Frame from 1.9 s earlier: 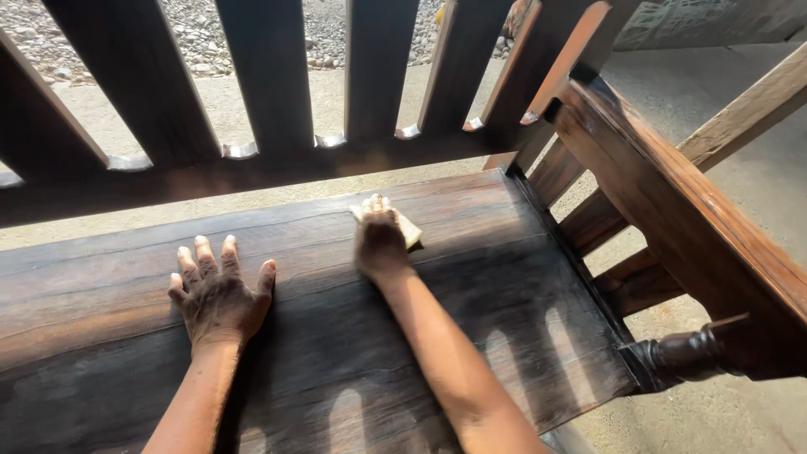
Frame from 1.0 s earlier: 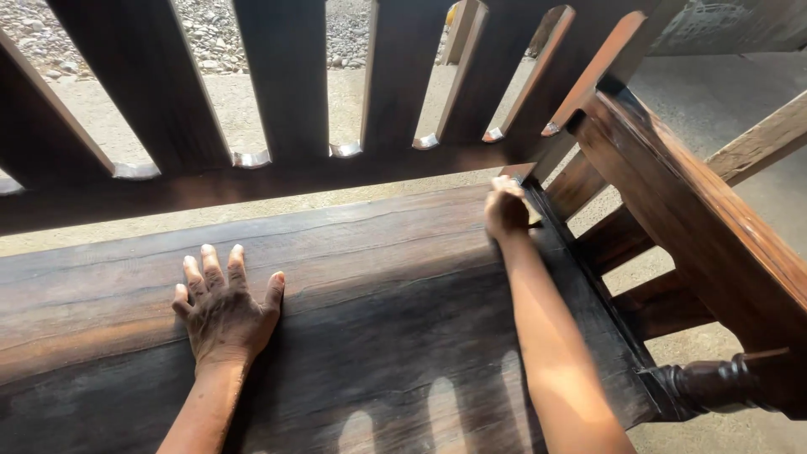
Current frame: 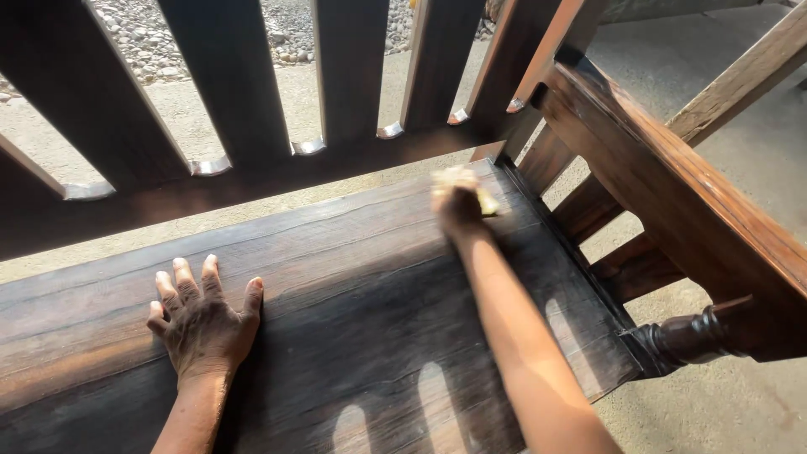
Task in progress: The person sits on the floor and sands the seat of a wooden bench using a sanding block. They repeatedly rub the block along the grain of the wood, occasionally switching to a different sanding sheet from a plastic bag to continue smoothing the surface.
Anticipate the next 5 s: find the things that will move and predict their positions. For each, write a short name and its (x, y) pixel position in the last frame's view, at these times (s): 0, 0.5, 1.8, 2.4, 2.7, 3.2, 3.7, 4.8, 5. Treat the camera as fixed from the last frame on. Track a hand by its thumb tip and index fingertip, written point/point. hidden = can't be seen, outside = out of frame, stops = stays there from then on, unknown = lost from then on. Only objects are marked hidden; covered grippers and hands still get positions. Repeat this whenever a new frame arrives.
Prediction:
folded pale yellow sandpaper: (469, 192) (565, 263) (445, 209) (336, 221) (453, 217) (307, 234) (215, 260) (368, 216) (292, 239)
left hand: (257, 284)/(209, 259) (262, 284)/(213, 259) (252, 279)/(203, 252) (225, 301)/(195, 266) (95, 355)/(31, 324) (88, 350)/(27, 318) (103, 348)/(50, 319) (123, 347)/(50, 328) (124, 349)/(55, 327)
right hand: (435, 195)/(442, 186) (531, 255)/(533, 234) (397, 224)/(397, 214) (321, 240)/(315, 232) (420, 213)/(424, 214) (286, 249)/(273, 233) (202, 280)/(190, 258) (350, 232)/(338, 218) (272, 258)/(270, 245)

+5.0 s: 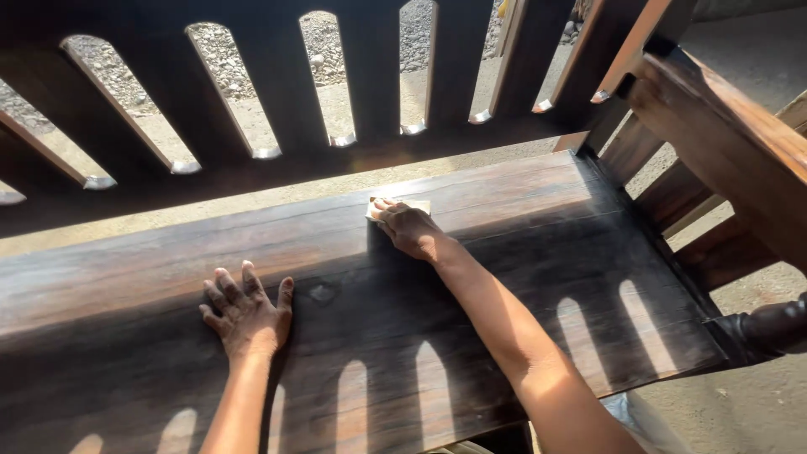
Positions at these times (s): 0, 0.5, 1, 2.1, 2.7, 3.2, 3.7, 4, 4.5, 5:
folded pale yellow sandpaper: (400, 208) (455, 213) (569, 191) (368, 262) (390, 261) (465, 220) (488, 213) (444, 232) (503, 208) (438, 226)
left hand: (288, 282)/(242, 264) (289, 285)/(243, 268) (286, 290)/(238, 271) (385, 288)/(391, 259) (411, 275)/(420, 260) (477, 238)/(486, 233) (507, 232)/(509, 228) (458, 254)/(469, 245) (525, 226)/(532, 219) (461, 249)/(471, 237)
right hand: (385, 223)/(382, 214) (448, 219)/(447, 207) (553, 201)/(545, 187) (643, 288)/(657, 275) (635, 301)/(650, 269) (645, 307)/(659, 277) (642, 297)/(660, 279) stops

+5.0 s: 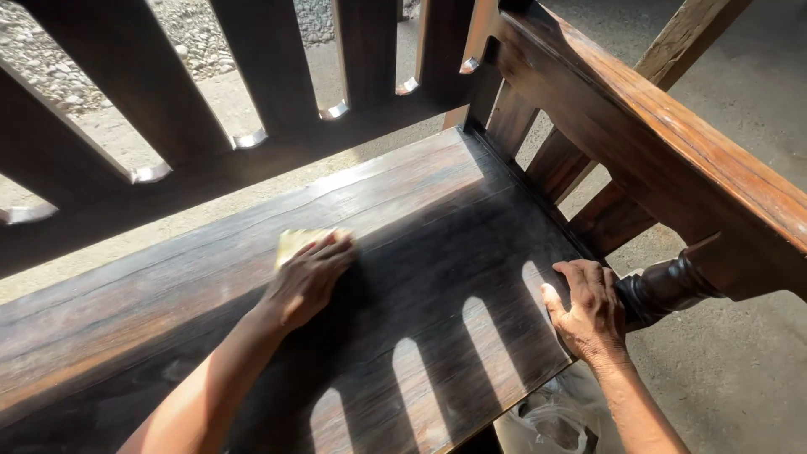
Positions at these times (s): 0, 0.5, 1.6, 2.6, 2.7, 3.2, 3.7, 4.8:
folded pale yellow sandpaper: (311, 247) (322, 238) (376, 199) (361, 228) (303, 255) (381, 213) (334, 225) (251, 269)
left hand: (343, 270)/(355, 252) (351, 259)/(365, 244) (404, 221)/(412, 213) (388, 253)/(401, 233) (341, 278)/(356, 260) (404, 234)/(414, 228) (364, 236)/(372, 238) (287, 287)/(302, 271)

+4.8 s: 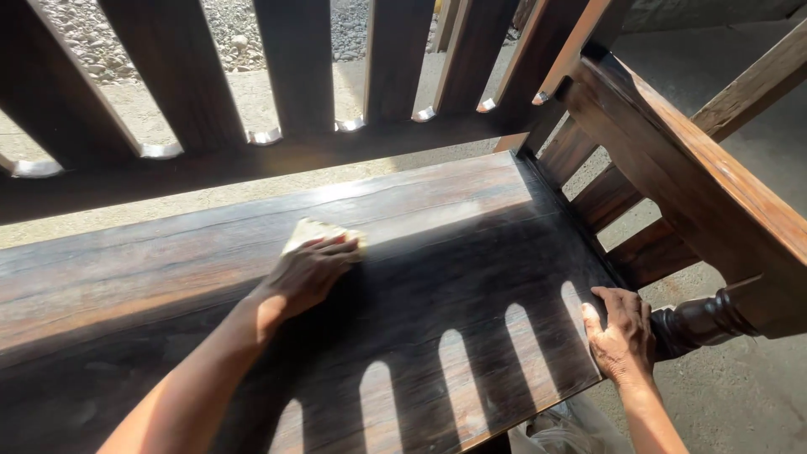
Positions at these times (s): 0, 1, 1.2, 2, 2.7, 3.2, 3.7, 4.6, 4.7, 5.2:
folded pale yellow sandpaper: (322, 241) (421, 219) (458, 212) (484, 207) (477, 205) (428, 230) (373, 247) (433, 217) (453, 213) (319, 220)
left hand: (349, 263)/(364, 251) (448, 245)/(458, 233) (487, 233)/(491, 226) (503, 227)/(510, 221) (495, 222)/(501, 213) (458, 254)/(469, 242) (405, 272)/(419, 261) (460, 235)/(464, 231) (475, 230)/(479, 228) (350, 238)/(360, 226)
right hand: (585, 306)/(595, 286) (594, 309)/(606, 288) (600, 311)/(613, 291) (594, 312)/(610, 293) (588, 306)/(599, 287) unknown

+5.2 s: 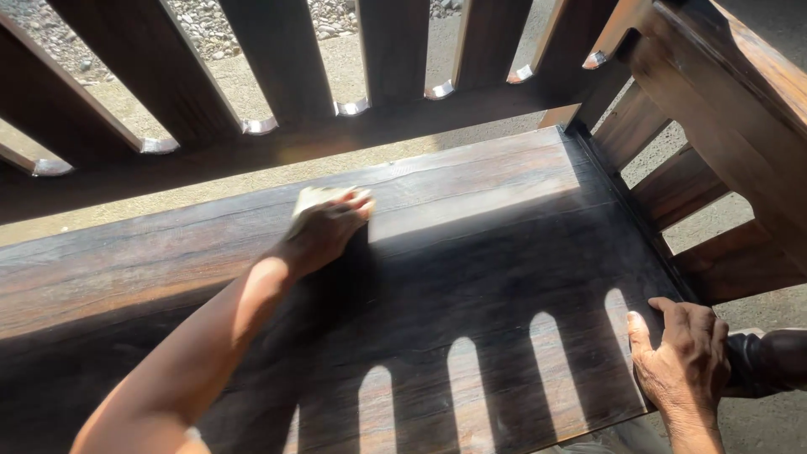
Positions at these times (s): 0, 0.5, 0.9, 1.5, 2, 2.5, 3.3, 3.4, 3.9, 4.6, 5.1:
folded pale yellow sandpaper: (328, 204) (345, 202) (425, 174) (398, 181) (330, 214) (402, 191) (343, 211) (276, 209) (348, 192) (341, 192) (373, 185)
left hand: (361, 223)/(373, 210) (367, 226)/(382, 214) (447, 191)/(452, 187) (421, 199)/(433, 191) (360, 231)/(373, 218) (415, 214)/(426, 205) (360, 230)/(374, 220) (313, 230)/(326, 217) (370, 203)/(374, 200) (365, 203)/(368, 198) (401, 191)/(404, 185)
right hand: (629, 323)/(653, 304) (635, 324)/(654, 303) (632, 320)/(653, 302) (639, 321)/(660, 304) (635, 325)/(654, 305) (641, 328)/(659, 310) (644, 331)/(663, 312) (641, 332)/(661, 314) (649, 329)/(666, 315) stops

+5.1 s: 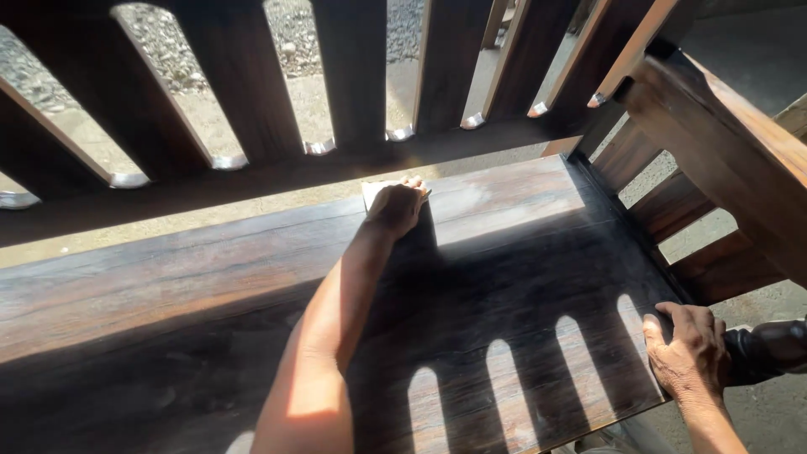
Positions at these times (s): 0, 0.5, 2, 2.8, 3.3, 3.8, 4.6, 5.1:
folded pale yellow sandpaper: (390, 194) (318, 197) (385, 186) (392, 283) (434, 283) (311, 212) (370, 204) (355, 204)
left hand: (416, 200)/(418, 194) (352, 208)/(361, 200) (416, 196)/(419, 188) (355, 262)/(373, 261) (336, 286)/(334, 269) (199, 309)/(135, 293) stops
right hand: (646, 321)/(660, 304) (645, 316)/(660, 303) (650, 326)/(665, 312) (593, 309)/(605, 286) (430, 277)/(432, 265) (304, 225)/(293, 217) (360, 220)/(343, 211) (345, 218)/(332, 210)

